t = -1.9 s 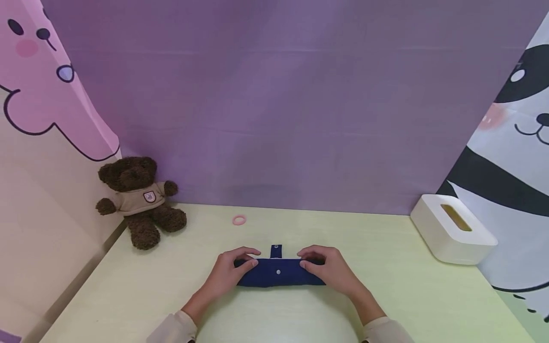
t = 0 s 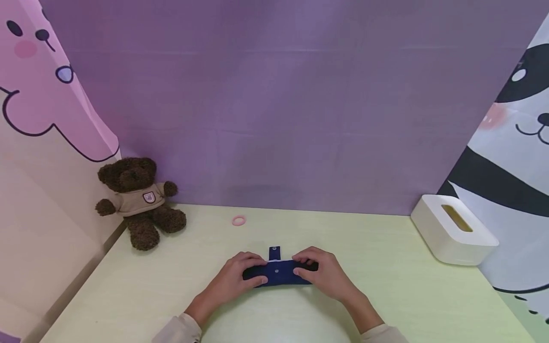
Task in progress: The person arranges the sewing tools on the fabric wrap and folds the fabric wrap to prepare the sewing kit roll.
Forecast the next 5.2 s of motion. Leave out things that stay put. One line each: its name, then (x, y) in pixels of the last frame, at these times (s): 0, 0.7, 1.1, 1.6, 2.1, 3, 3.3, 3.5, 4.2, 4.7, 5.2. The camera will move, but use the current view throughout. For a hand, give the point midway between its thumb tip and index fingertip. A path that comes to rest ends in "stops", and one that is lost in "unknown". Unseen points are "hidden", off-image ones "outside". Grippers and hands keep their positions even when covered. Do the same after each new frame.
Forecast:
right hand: (303, 262) (301, 268) (301, 268) (302, 267) (302, 245) (291, 241) (291, 242) (290, 245) (288, 257) (288, 266) (289, 265)

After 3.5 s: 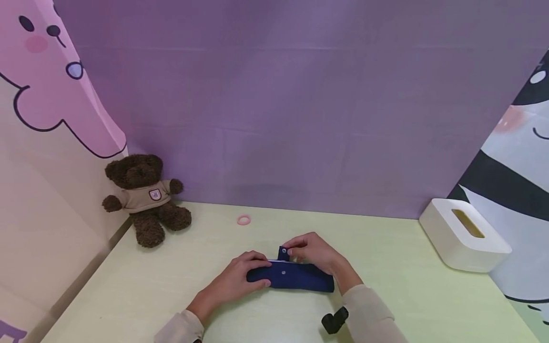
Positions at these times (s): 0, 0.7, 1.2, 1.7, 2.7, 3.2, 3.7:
right hand: (295, 246) (293, 258) (293, 268) stops

